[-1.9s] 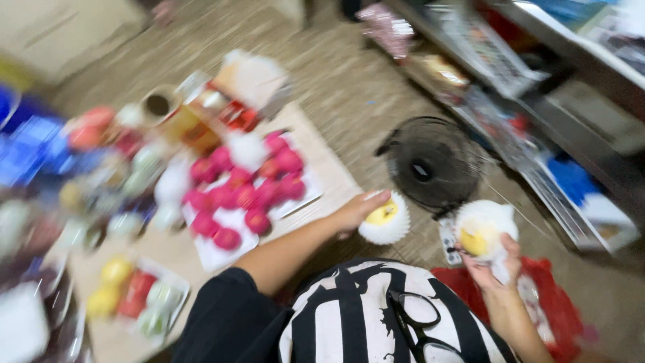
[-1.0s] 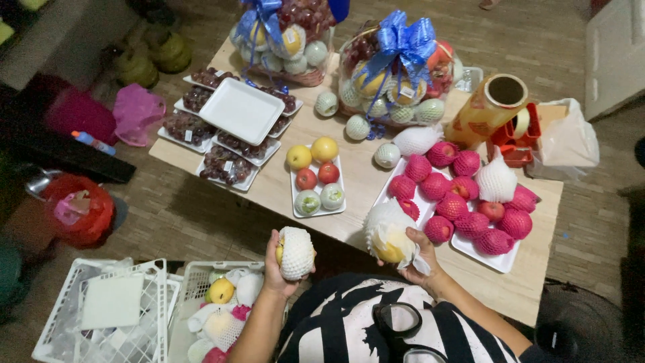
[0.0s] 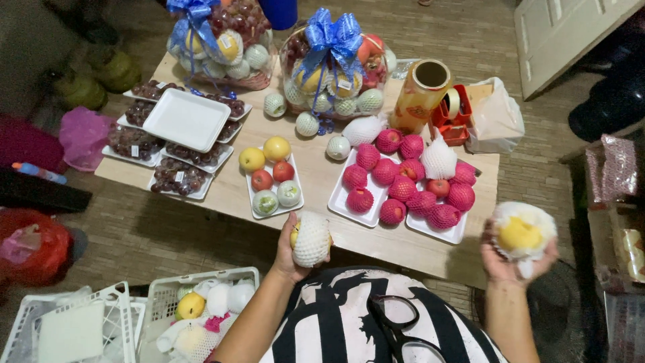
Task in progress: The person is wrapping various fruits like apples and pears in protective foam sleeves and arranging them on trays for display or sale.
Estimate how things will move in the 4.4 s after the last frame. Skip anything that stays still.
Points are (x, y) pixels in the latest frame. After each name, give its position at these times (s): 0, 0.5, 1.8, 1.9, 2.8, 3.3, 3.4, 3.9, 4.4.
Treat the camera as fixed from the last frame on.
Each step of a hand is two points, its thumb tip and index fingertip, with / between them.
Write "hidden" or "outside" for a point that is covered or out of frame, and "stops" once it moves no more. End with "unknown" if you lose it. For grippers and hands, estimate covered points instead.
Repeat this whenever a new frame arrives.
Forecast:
small yellow pear: (309, 239) (271, 240) hidden hidden hidden hidden hidden (239, 308) (239, 308)
large yellow pear: (521, 233) (307, 218) hidden hidden hidden hidden hidden hidden hidden
white tray of six fruits: (272, 179) (272, 179) (272, 179) (272, 179) (253, 171) (260, 174) stops
white foam tray: (362, 187) (362, 187) (362, 187) (362, 187) (362, 187) (378, 180) (380, 181) (358, 198) (350, 178)
orange-red apple: (361, 201) (361, 201) (361, 201) (361, 201) (361, 201) (361, 201) (361, 201) (355, 221) (359, 216)
white foam net sleeve: (313, 240) (281, 244) hidden hidden hidden hidden hidden hidden hidden
white foam net with paper: (529, 218) (305, 206) hidden hidden hidden hidden hidden hidden hidden
left hand: (292, 213)/(327, 223) (270, 258)/(264, 233) (227, 266)/(205, 268) (240, 234)/(230, 230) (237, 195)/(229, 188) (351, 202)/(349, 189) (349, 204)/(349, 190) (329, 233)/(327, 223) (355, 201)/(344, 185)
right hand: (550, 239)/(522, 213) (307, 211)/(298, 207) (309, 175)/(310, 180) (304, 163)/(307, 176) (333, 133)/(339, 128) (405, 211)/(410, 202) (400, 216)/(403, 206) (364, 236)/(360, 215) (364, 230)/(356, 219)

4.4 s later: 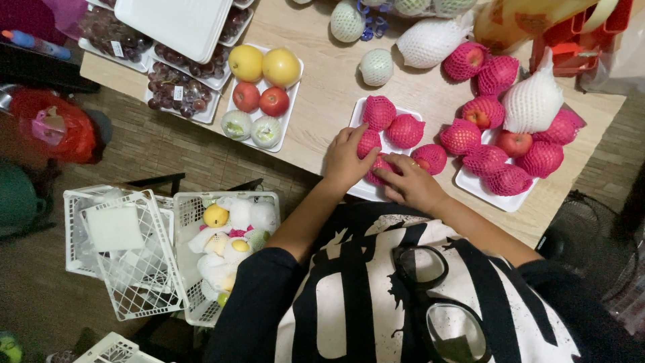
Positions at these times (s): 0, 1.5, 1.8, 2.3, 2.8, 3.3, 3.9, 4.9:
red apple: (367, 144) (377, 159) (365, 161) (366, 151) (357, 142) stops
red-yellow apple: (379, 112) (379, 112) (379, 112) (379, 112) (378, 119) (377, 126) (366, 101) (366, 101)
pale red apple: (404, 131) (404, 131) (404, 131) (406, 130) (403, 136) (405, 136) hidden (461, 90)
bunch of pink foam nets: hidden (395, 166) (391, 167) (400, 164) (408, 160) (415, 157) (405, 126) (197, 268)
left hand: (377, 152)/(368, 127) (382, 174)/(375, 138) (363, 146)/(376, 136) (383, 157)/(379, 120) (384, 130)/(387, 110) (368, 109)/(370, 103) (381, 108)/(391, 96) (230, 255)/(189, 265)
right hand: (383, 185)/(375, 172) (391, 138)/(390, 135) (404, 152)/(395, 144) (396, 144)/(426, 121) (399, 148)/(407, 129) (419, 121)/(420, 119) (442, 95)/(432, 103) (351, 157)/(346, 125)

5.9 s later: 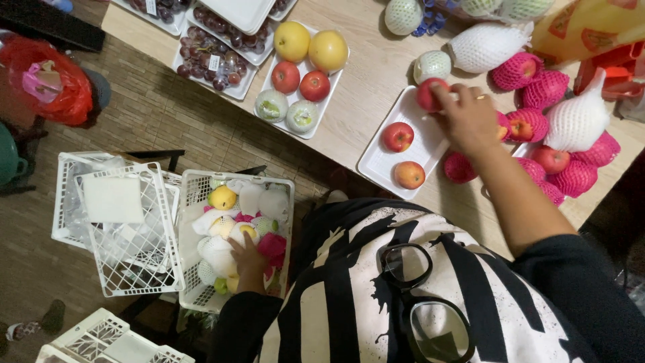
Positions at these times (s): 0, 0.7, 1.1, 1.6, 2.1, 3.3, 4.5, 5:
orange-red apple: (408, 175) (408, 175) (412, 170) (448, 117) (431, 109) stops
red apple: (397, 137) (397, 137) (403, 136) (419, 106) (413, 105) stops
red-yellow apple: (431, 94) (463, 88) stops
green fruit in white net: (403, 15) (403, 15) (403, 15) (403, 15) (402, 15) (389, 148) (383, 88) (383, 88)
green fruit in white net: (432, 67) (432, 67) (432, 67) (432, 67) (435, 66) (427, 156) (424, 143) (411, 108)
left hand: (266, 251)/(243, 229) (311, 174)/(311, 153) (392, 158)/(411, 124) (411, 114)/(426, 75) (416, 33)/outside (388, 168)/(391, 126) (368, 170)/(367, 139) (358, 168)/(347, 141)
right hand: (435, 116)/(433, 82) (429, 135)/(436, 112) (404, 182)/(419, 152) (439, 115)/(455, 91) (433, 74)/(448, 44) (438, 176)/(457, 143) (419, 179)/(436, 126) (386, 149)/(417, 99)

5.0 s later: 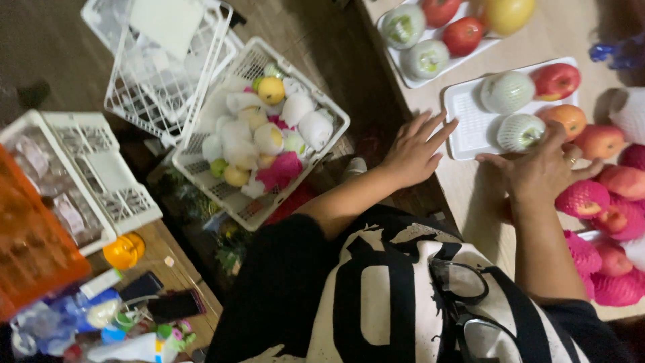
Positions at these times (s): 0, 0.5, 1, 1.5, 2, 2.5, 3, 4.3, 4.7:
small yellow pear: (270, 138) (269, 132) (282, 133) (295, 135) (324, 112) (351, 128) (347, 133) (374, 130) (418, 144)
large yellow pear: (240, 147) (240, 147) (240, 147) (240, 147) (239, 146) (238, 146) (244, 157) (265, 124) (335, 111)
white foam net sleeve: (265, 138) (257, 128) (262, 127) (269, 139) (248, 117) (276, 113) stops
white foam net with paper: (238, 141) (238, 141) (238, 141) (238, 141) (238, 141) (234, 131) (206, 147) (200, 147) (200, 147)
left hand: (439, 154)/(454, 122) (278, 138)/(251, 126) (281, 140)/(259, 124) (262, 132)/(258, 125) (251, 131)/(225, 115) (229, 130)/(224, 132) (190, 145)/(189, 151) (242, 122)/(268, 119) (326, 115)/(339, 104)
right hand: (479, 155)/(553, 128) (433, 145)/(483, 124) (289, 151)/(283, 129) (279, 143)/(283, 118) (300, 109)/(306, 105) (330, 122)/(331, 122) (326, 129)/(330, 129) (369, 119)/(356, 117) (438, 143)/(399, 122)

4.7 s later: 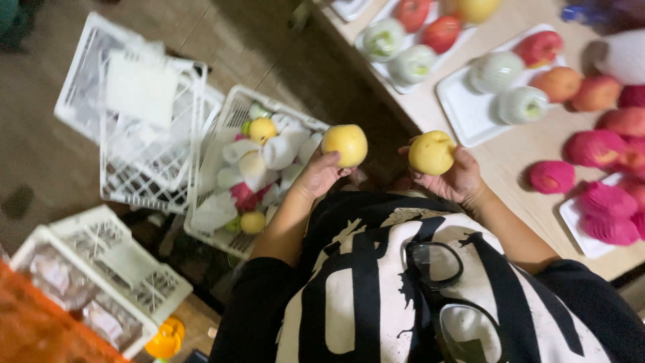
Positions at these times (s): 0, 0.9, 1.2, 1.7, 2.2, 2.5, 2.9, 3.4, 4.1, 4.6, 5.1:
small yellow pear: (432, 152) (504, 169) (507, 167) (535, 173) (573, 174) (597, 194) (584, 240) (628, 284) (624, 290) (614, 281) (523, 180)
large yellow pear: (345, 145) (451, 84) stops
small knife: hidden hidden hidden outside outside outside (639, 312) outside outside (608, 339) outside
left hand: (339, 153)/(346, 137) (527, 176)/(510, 131) (549, 188)/(539, 152) (580, 196)/(572, 161) (621, 217)/(628, 166) (644, 240)/outside (616, 283)/outside outside outside outside (551, 215)/(562, 170)
right hand: (461, 151)/(411, 139) (505, 187)/(553, 159) (621, 198)/outside outside outside outside (642, 322)/outside outside outside (602, 331)/(620, 353) outside

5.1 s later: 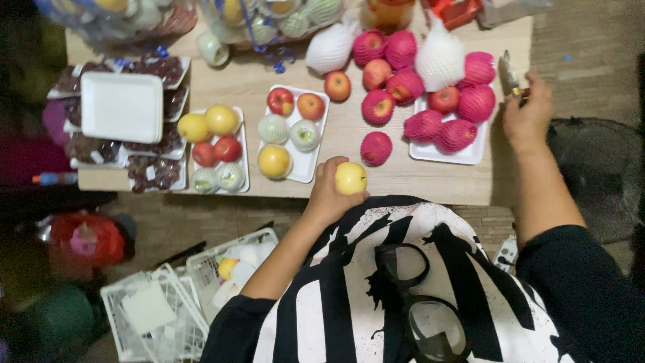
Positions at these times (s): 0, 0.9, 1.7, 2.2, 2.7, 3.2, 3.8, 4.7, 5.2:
small yellow pear: (351, 178) (297, 170) (284, 156) stops
white foam tray: (291, 133) (291, 133) (273, 129) (269, 124) stops
apple in pink foam net: (376, 147) (376, 147) (376, 147) (377, 148) (379, 149) (359, 54) (346, 90) (348, 75) (395, 103)
small knife: (513, 79) (494, 44) stops
empty white foam tray: (122, 107) (122, 107) (122, 107) (122, 107) (122, 107) (122, 107) (122, 108) (90, 115) (320, 148)
left hand: (366, 196)/(345, 162) (295, 175)/(265, 159) (232, 189)/(222, 198) (288, 173)/(279, 158) (385, 161)/(389, 136) (378, 69)/(359, 36) (169, 127)/(156, 125) (112, 145)/(104, 137) (304, 190)/(307, 191)
right hand: (514, 96)/(523, 75) (470, 76)/(484, 55) (271, 116)/(304, 111) (321, 128)/(330, 106) (487, 138)/(501, 126) (490, 127)/(496, 114) (367, 135)/(364, 107) (350, 74)/(358, 51) (395, 107)/(408, 79)

